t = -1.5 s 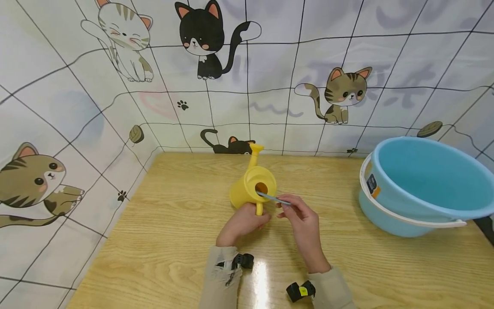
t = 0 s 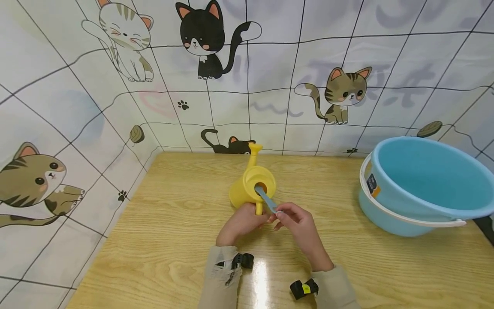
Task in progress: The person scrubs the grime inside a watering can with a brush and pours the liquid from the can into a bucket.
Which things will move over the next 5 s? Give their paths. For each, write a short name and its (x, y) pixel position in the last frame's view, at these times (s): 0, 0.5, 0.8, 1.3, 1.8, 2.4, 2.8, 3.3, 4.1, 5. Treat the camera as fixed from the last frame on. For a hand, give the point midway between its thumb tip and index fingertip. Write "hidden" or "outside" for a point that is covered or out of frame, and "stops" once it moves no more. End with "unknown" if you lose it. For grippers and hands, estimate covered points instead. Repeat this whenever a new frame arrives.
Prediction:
right hand: (279, 214) (284, 210) (289, 201) (283, 203) (280, 205) stops

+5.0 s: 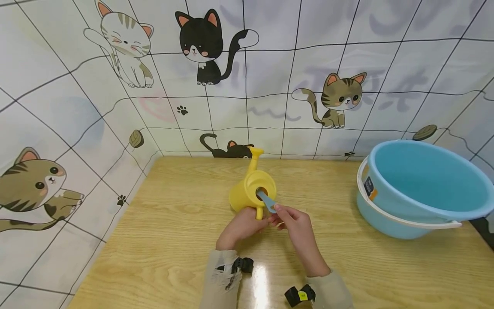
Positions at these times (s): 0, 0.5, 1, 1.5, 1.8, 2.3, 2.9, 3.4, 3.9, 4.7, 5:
right hand: (277, 209) (280, 209) (287, 206) (281, 206) (282, 205) (280, 205) (289, 205) (285, 205) (280, 209) (292, 201) (289, 204)

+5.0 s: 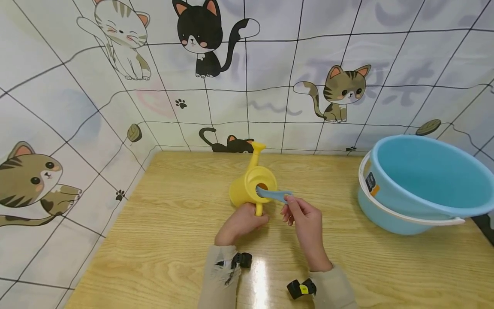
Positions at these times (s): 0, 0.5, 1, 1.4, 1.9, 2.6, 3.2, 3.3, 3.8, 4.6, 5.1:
small blue brush: (274, 195) (270, 197) (276, 195) (276, 194) (271, 200) (275, 200) (271, 200) (270, 199) (270, 195) (264, 196) (263, 199)
right hand: (290, 200) (279, 202) (290, 197) (291, 197) (280, 203) (285, 203) (283, 205) (282, 206) (277, 204) (267, 211) (271, 209)

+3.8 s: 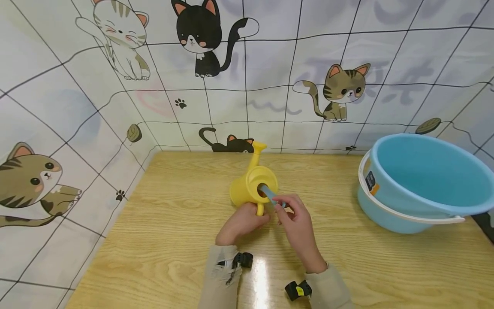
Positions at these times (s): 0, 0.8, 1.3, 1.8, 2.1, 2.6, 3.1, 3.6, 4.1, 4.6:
right hand: (277, 203) (267, 210) (272, 208) (272, 208) (272, 211) (271, 209) (273, 208) (275, 203) (277, 201) (281, 200)

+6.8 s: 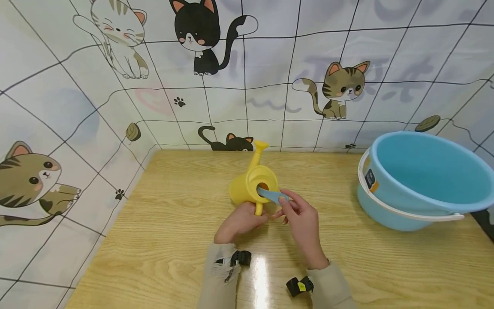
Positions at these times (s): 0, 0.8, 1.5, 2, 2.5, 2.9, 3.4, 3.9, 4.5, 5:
right hand: (284, 195) (288, 192) (282, 194) (290, 192) (300, 189) (292, 191) (283, 196) (289, 194) (295, 193) (286, 196)

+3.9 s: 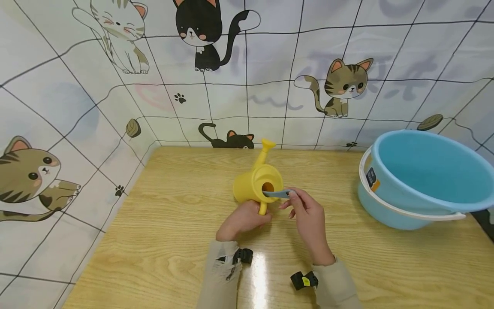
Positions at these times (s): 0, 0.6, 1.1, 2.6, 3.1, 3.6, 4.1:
small blue brush: (279, 194) (279, 192) (276, 194) (273, 194) (273, 191) (270, 190) (266, 194)
right hand: (291, 192) (296, 191) (287, 194) (285, 193) (289, 192) (285, 192) (278, 202)

